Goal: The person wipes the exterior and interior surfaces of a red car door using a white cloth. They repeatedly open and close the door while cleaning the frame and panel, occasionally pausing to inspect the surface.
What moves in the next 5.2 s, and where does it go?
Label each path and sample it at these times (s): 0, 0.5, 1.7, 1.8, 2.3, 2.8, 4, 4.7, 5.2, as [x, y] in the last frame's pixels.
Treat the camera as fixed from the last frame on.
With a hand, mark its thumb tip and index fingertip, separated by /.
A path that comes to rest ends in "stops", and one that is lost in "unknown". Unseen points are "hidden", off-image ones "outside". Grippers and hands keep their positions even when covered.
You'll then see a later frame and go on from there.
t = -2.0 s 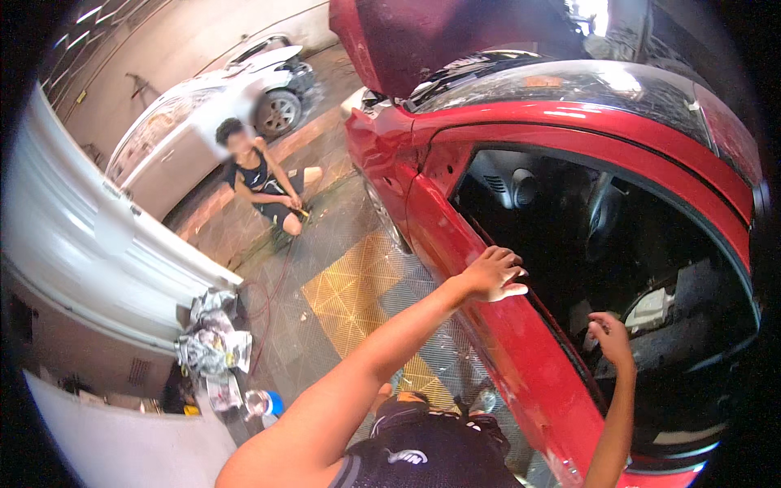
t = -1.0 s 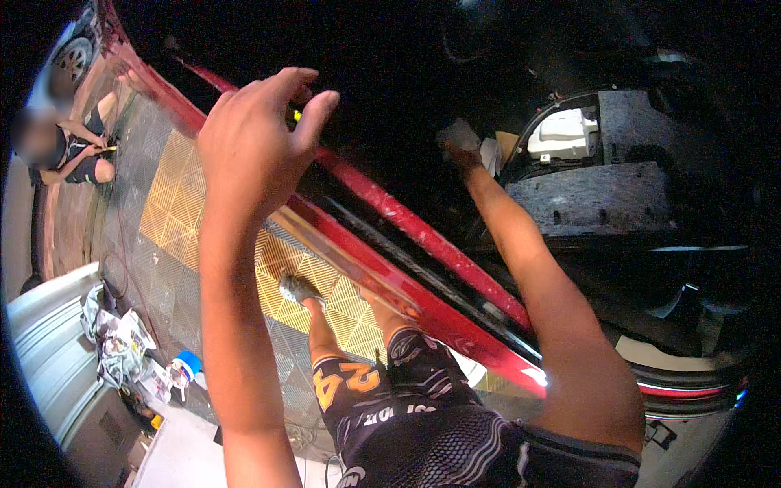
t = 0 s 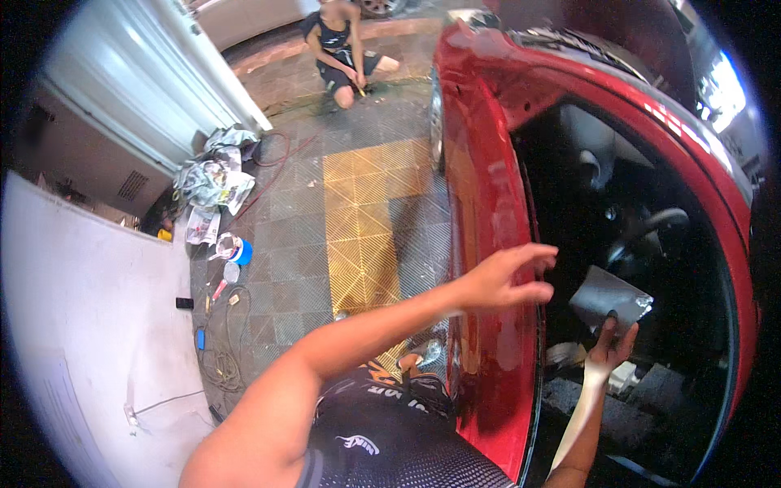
grey sandpaper sheet: [608, 300] [353, 328] [249, 312] [253, 323] [264, 331] [210, 278] [210, 278] hidden hidden
left hand: [543, 293]/[552, 251] [307, 327]/[310, 314] [228, 310]/[227, 313] [237, 317]/[237, 321] [244, 322]/[244, 325] [207, 298]/[210, 300] [305, 300]/[309, 293] [292, 245]/[289, 244] [307, 210]/[309, 208]
right hand: [605, 322]/[611, 313] [337, 329]/[339, 314] [272, 173]/[276, 178] [307, 176]/[312, 179] [364, 254]/[374, 259] [329, 282]/[337, 284] [373, 413]/[371, 414] [357, 370]/[359, 374] [370, 331]/[366, 331]

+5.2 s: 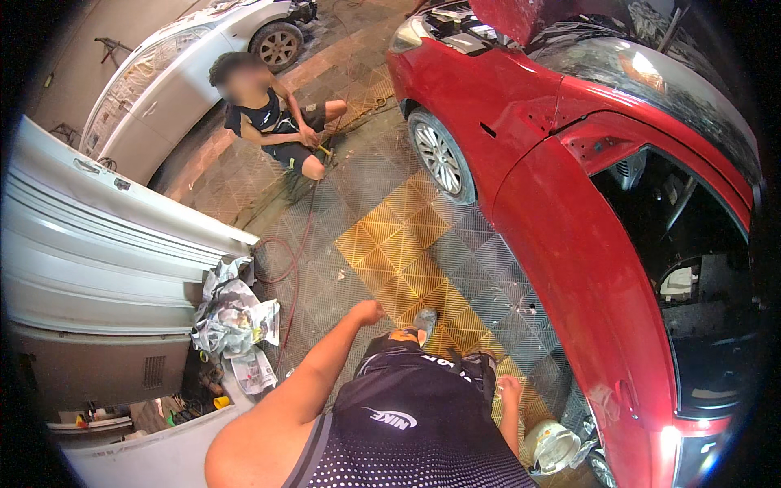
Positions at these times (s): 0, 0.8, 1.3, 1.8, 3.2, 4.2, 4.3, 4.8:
left hand: [384, 315]/[380, 311] [398, 306]/[394, 304] [387, 312]/[380, 309] [385, 305]/[381, 303] [431, 289]/[428, 291] [417, 305]/[411, 301] [401, 313]/[394, 310] [358, 336]/[356, 336]
right hand: [504, 378]/[500, 379] [505, 382]/[502, 384] [498, 384]/[493, 387] [488, 386]/[484, 391] [618, 335]/[639, 319] [510, 394]/[508, 396] [533, 394]/[528, 398] [517, 335]/[514, 334]

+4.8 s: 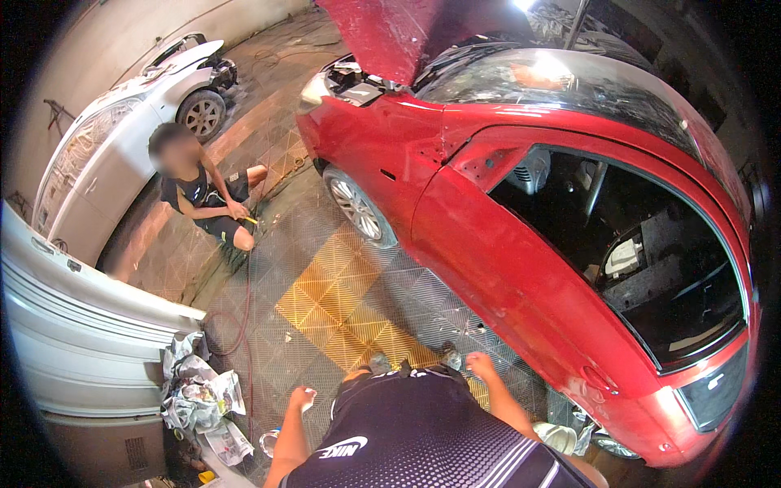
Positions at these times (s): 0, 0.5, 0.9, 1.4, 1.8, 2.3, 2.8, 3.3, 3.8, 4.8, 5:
left hand: [314, 392]/[312, 392] [324, 390]/[322, 390] [319, 373]/[315, 373] [329, 370]/[325, 369] [324, 386]/[320, 385] [327, 390]/[323, 389] [333, 376]/[329, 374] [338, 376]/[333, 375] [335, 381]/[331, 380] stops
right hand: [468, 358]/[466, 357] [486, 376]/[484, 375] [470, 403]/[466, 404] [474, 409]/[470, 410] [477, 382]/[475, 383] [474, 374]/[472, 374] [478, 402]/[475, 404] [478, 403]/[475, 405] [479, 391]/[476, 393] [506, 377]/[520, 363] [530, 325]/[547, 305]

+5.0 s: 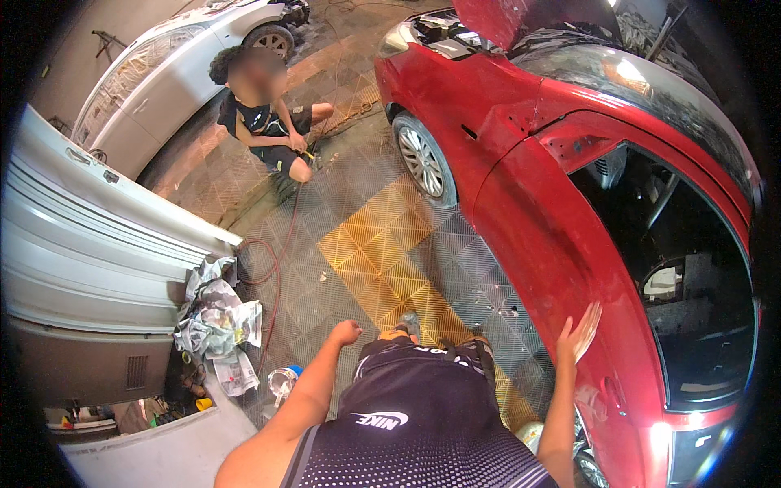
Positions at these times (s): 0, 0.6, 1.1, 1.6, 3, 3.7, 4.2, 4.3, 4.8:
red car door: [580, 281] [580, 281] [580, 281] [580, 281] [541, 345] [573, 298] [570, 289] stops
left hand: [362, 331]/[358, 328] [354, 367]/[352, 367] [398, 326]/[395, 327] [446, 324]/[444, 319] [364, 360]/[362, 356] [399, 363]/[394, 360] [416, 362]/[408, 359] [421, 348]/[413, 344] [391, 360]/[386, 357]
right hand: [571, 318]/[592, 303] [569, 242]/[575, 216] [620, 371]/[638, 358] [601, 407]/[599, 403] [537, 437]/[534, 434] [603, 395]/[598, 390] [602, 398]/[594, 391] [602, 399]/[593, 390] [503, 392]/[505, 393]

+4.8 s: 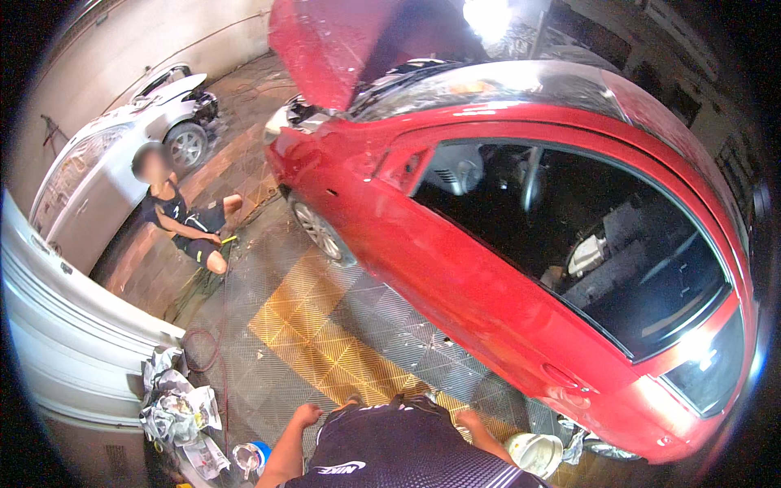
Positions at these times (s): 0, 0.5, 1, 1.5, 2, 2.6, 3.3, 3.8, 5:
small white cloth: hidden hidden hidden hidden hidden hidden hidden [633, 118] [366, 244]
left hand: [326, 411]/[322, 410] [282, 417]/[280, 417] [296, 411]/[294, 412] [256, 271]/[266, 268] [362, 229]/[383, 216] [257, 303]/[256, 299] [262, 340]/[260, 340] [258, 318]/[260, 321] [263, 325]/[264, 327]
right hand: [456, 417]/[460, 417] [425, 386]/[429, 390] [398, 372]/[401, 372] [396, 314]/[403, 315] [407, 328]/[408, 333] [599, 224]/[608, 223] [625, 113]/[632, 115] [632, 105]/[641, 103] [357, 243]/[360, 239]

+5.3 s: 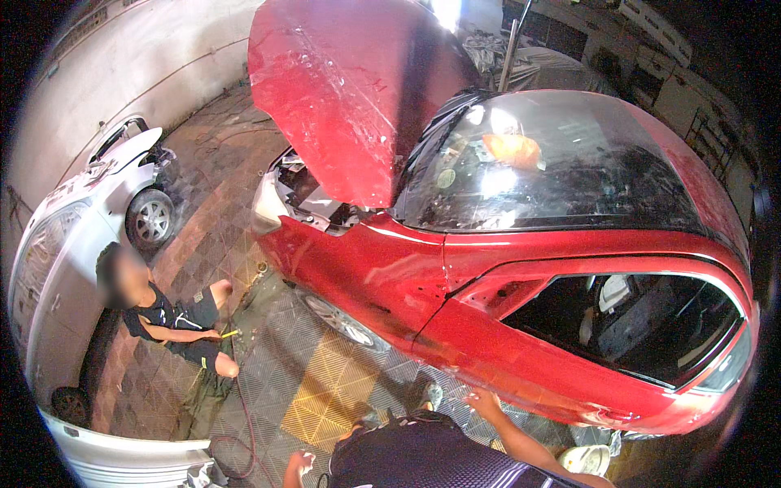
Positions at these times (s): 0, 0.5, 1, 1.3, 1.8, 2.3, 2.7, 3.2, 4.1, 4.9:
small white cloth: [471, 398] [477, 415] [483, 430] [493, 433] [511, 438] [461, 366] hidden hidden hidden hidden
left hand: [313, 458]/[313, 457] [299, 413]/[286, 395] [381, 329]/[394, 304] [348, 430]/[343, 427] [310, 427]/[309, 425] [318, 426]/[317, 423] [294, 436]/[291, 433] [308, 446]/[307, 441] [309, 455]/[305, 450] [302, 447]/[301, 444]
right hand: [464, 399]/[469, 396] [473, 440]/[482, 442] [481, 428]/[480, 426] [483, 457]/[481, 458] [490, 426]/[492, 433] [456, 357]/[459, 364] [472, 296]/[472, 263] [464, 303]/[464, 260] [459, 302]/[468, 262] [455, 303]/[468, 263]

